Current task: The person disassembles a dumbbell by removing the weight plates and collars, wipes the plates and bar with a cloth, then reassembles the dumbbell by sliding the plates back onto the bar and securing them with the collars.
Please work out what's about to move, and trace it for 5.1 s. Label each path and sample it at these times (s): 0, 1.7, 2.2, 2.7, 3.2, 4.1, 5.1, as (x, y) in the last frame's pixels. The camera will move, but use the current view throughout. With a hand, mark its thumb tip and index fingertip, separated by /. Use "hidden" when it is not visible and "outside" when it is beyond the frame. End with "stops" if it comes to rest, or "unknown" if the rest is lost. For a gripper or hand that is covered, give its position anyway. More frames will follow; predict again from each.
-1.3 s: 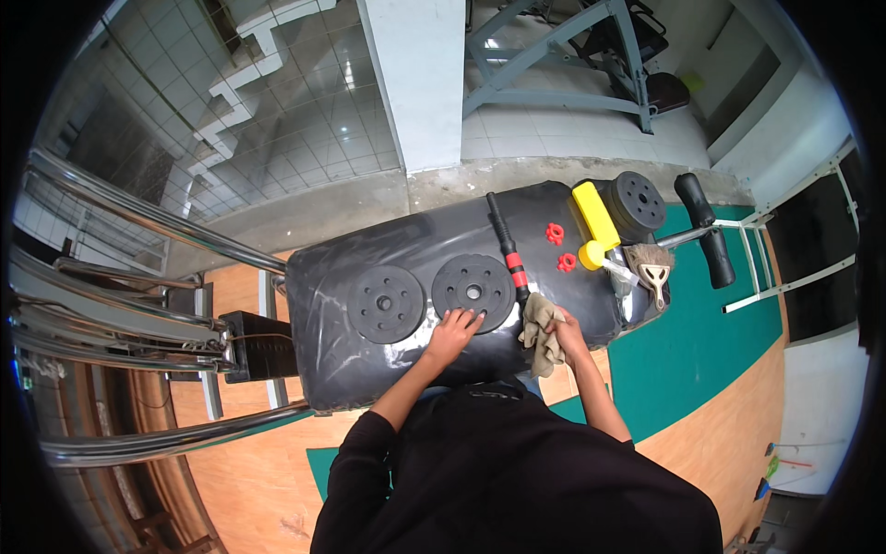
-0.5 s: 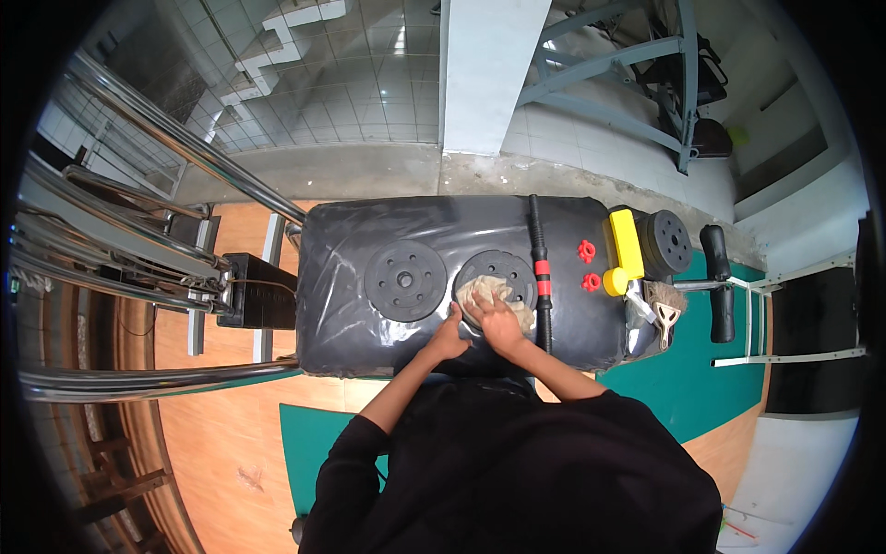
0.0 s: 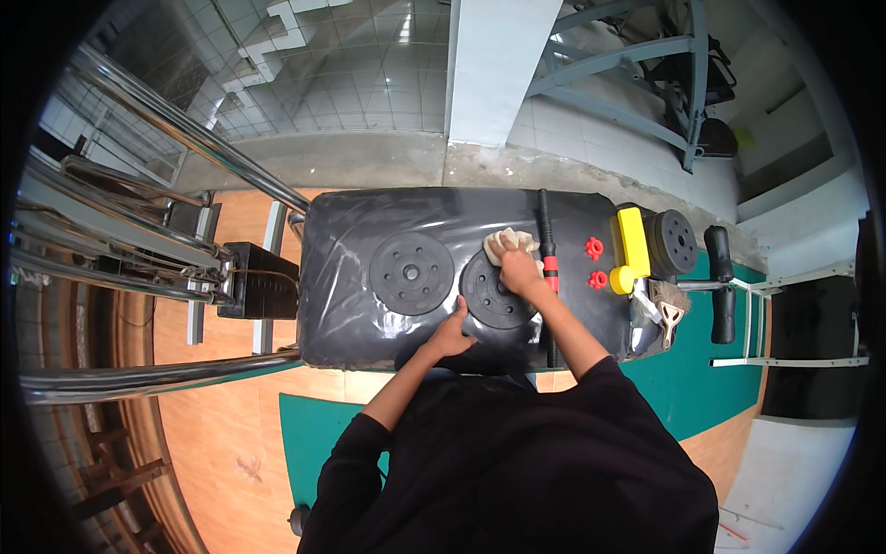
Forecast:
black weight plate: (498, 289) (497, 288) (496, 284) (498, 285) (483, 291) (593, 236) (660, 252)
beige cloth: (508, 247) (514, 285) (570, 278) (573, 303) stops
left hand: (474, 341)/(456, 295) (467, 345)/(450, 297) (467, 330)/(450, 292) (484, 293)/(473, 261) (492, 273)/(463, 251) (588, 209)/(573, 198) (654, 232)/(641, 216)
right hand: (505, 264)/(495, 237) (505, 301)/(506, 293) (564, 287)/(565, 258) (508, 331)/(522, 313) (494, 314)/(490, 323) (625, 268)/(625, 268) (668, 267)/(672, 290)

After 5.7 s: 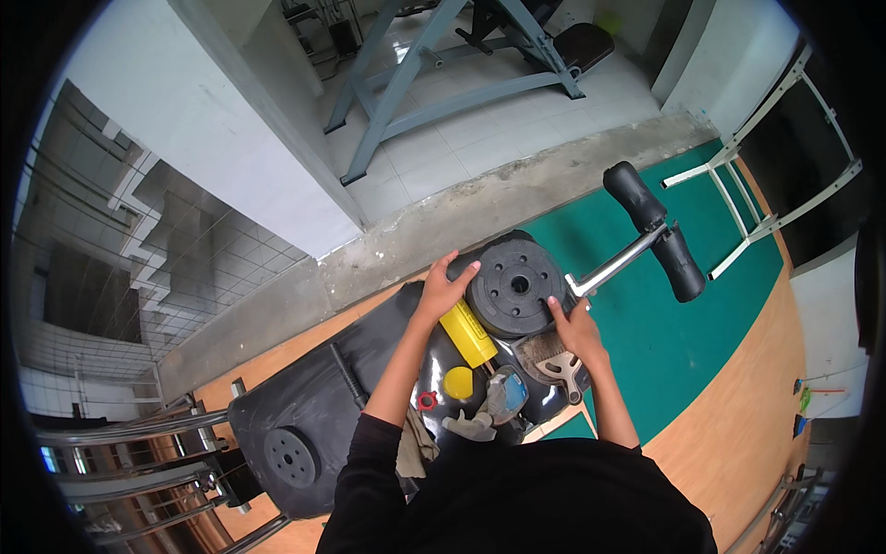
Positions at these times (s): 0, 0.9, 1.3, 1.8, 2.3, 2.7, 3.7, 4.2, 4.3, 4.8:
black weight plate: (291, 456) (303, 444) (326, 442) (334, 440) stops
clear spray bottle: (496, 404) (496, 404) (496, 404) (509, 400) (412, 505) (399, 499) (503, 438) (502, 398) (500, 394) (482, 403)
left hand: (476, 269)/(453, 253) (293, 448)/(283, 445) (325, 435)/(300, 429) (334, 435)/(308, 428) (339, 458)/(330, 449) (343, 485)/(344, 478) (349, 452)/(307, 441) stops
right hand: (549, 302)/(579, 304) (359, 496)/(359, 478) (447, 460)/(461, 455) (507, 396)/(520, 375) (387, 464)/(390, 449) (359, 473)/(377, 467) (501, 431)/(506, 410) (492, 379)/(502, 355) (492, 375)/(502, 352) (472, 389)/(497, 360)

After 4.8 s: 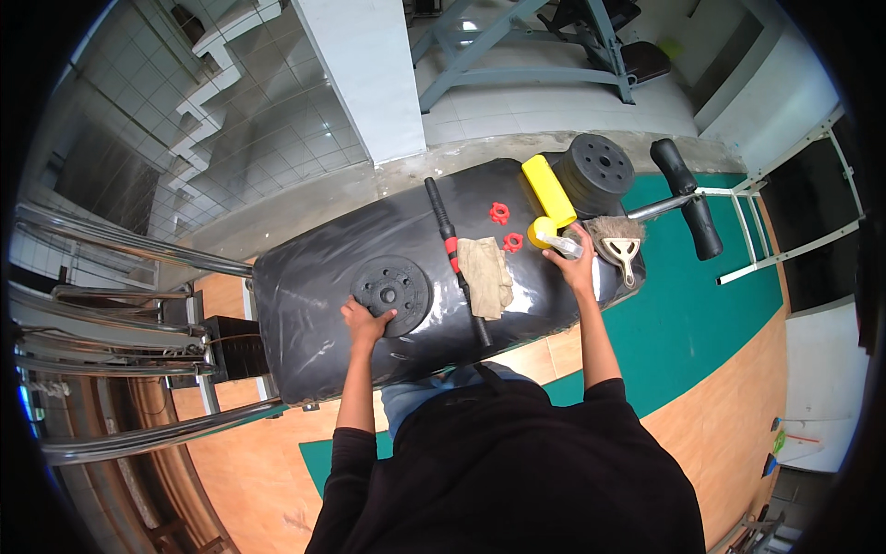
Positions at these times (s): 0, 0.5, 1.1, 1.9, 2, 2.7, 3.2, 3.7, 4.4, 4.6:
black weight plate: (390, 295) (390, 295) (402, 294) (407, 289) stops
beige cloth: (485, 276) (477, 263) (409, 271) (376, 287) (382, 316) (383, 317) (367, 305) (373, 291) (422, 269) (419, 264)
left hand: (395, 313)/(348, 297) (397, 315)/(352, 297) (380, 310)/(365, 284) (385, 313)/(371, 287) (386, 315)/(372, 289) (388, 315)/(376, 289) (384, 316)/(380, 285) (375, 316)/(380, 282) (375, 303)/(379, 280) (377, 301)/(378, 282)
right hand: (546, 252)/(572, 230) (465, 283)/(493, 254) (425, 297)/(432, 272) (393, 304)/(386, 280) (402, 331)/(391, 307) (412, 330)/(400, 303) (393, 312)/(378, 293) (398, 294)/(384, 283) (447, 280)/(439, 259) (441, 276)/(438, 254)

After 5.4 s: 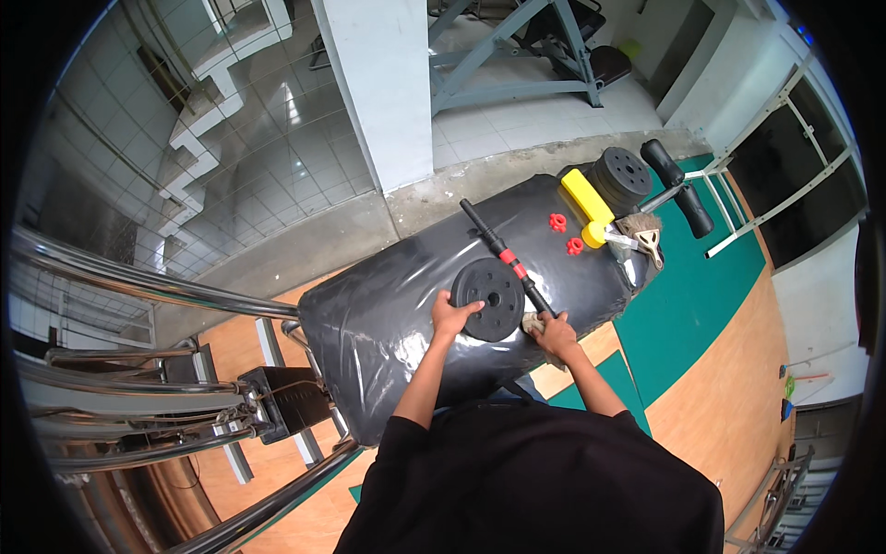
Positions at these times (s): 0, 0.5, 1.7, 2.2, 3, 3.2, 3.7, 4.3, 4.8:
black weight plate: (489, 299) (474, 302) stops
beige cloth: (539, 331) (549, 341) (471, 321) (468, 299) (459, 315) (472, 272) (473, 285) (477, 309) (469, 342)
left hand: (482, 300)/(457, 296) (485, 343)/(489, 326) (479, 349)/(433, 304) (479, 347)/(431, 308) (471, 353)/(434, 306) (467, 352)/(436, 303) (457, 349)/(435, 303) (444, 321)/(434, 303) (449, 325)/(434, 305)
right hand: (529, 330)/(540, 317) (535, 324)/(541, 318) (475, 325)/(460, 312) (479, 308)/(465, 294) (468, 315)/(449, 302) (477, 285)/(459, 270) (482, 293)/(463, 284) (487, 313)/(468, 301) (482, 346)/(459, 336)

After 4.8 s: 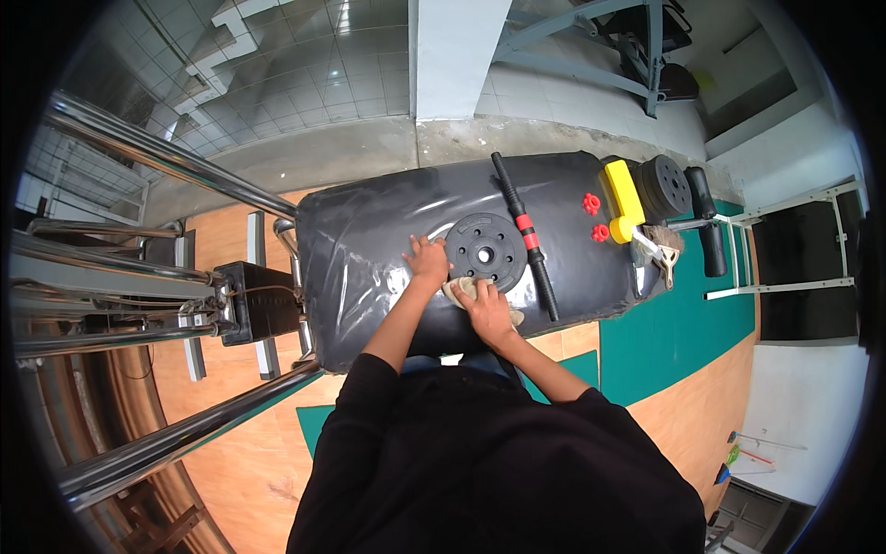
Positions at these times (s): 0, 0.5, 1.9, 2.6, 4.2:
black weight plate: (485, 255) (484, 257) (484, 259) (484, 258) (454, 309)
beige cloth: (468, 292) (485, 284) (472, 241) (472, 287) (564, 263)
left hand: (451, 268)/(441, 243) (448, 269)/(441, 245) (451, 274)/(438, 260) (431, 279)/(439, 257) (440, 273)/(421, 289)
right hand: (479, 301)/(460, 283) (494, 290)/(482, 268) (471, 249)/(461, 228) (480, 289)/(460, 272) (480, 310)/(481, 313)

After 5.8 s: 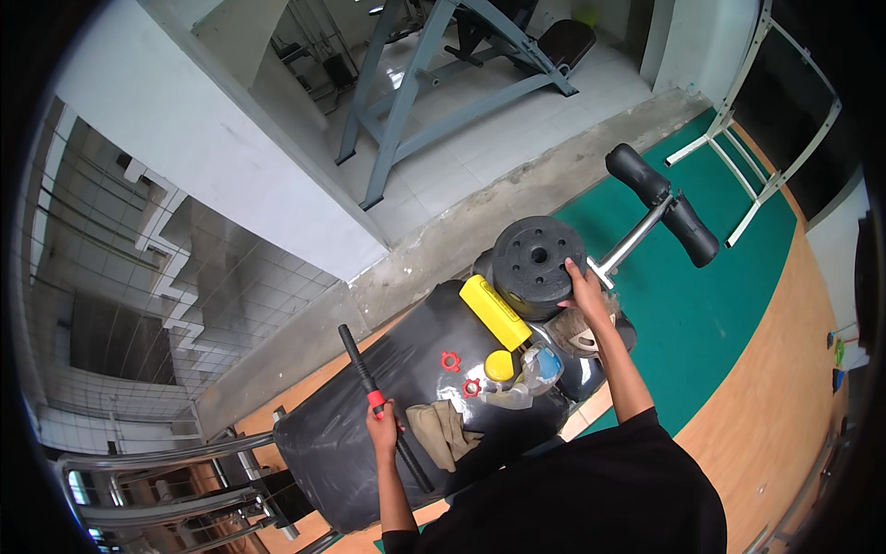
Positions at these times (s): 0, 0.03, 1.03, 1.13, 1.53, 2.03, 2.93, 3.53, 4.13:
beige cloth: (442, 432) (442, 432) (442, 432) (442, 432) (442, 432) (444, 397) (371, 434) (378, 433) (327, 428)
black dumbbell bar with red grip: (379, 407) (380, 407) (376, 412) (376, 411) (376, 433) (335, 502) (334, 543) (334, 525) (322, 508)
left hand: (390, 400)/(387, 402) (389, 399)/(386, 402) (384, 406)/(383, 410) (385, 406)/(385, 410) (389, 422)/(378, 425) (343, 476)/(361, 470) (360, 499)/(370, 485) (367, 482)/(372, 483) (326, 462)/(362, 461)
right hand: (568, 258)/(566, 266) (566, 258)/(566, 270) (572, 260)/(587, 292) (573, 261)/(592, 291) (471, 377)/(485, 372) (452, 408)/(442, 383) (386, 434)/(371, 426) (386, 398)/(359, 394) (347, 433)/(339, 419)

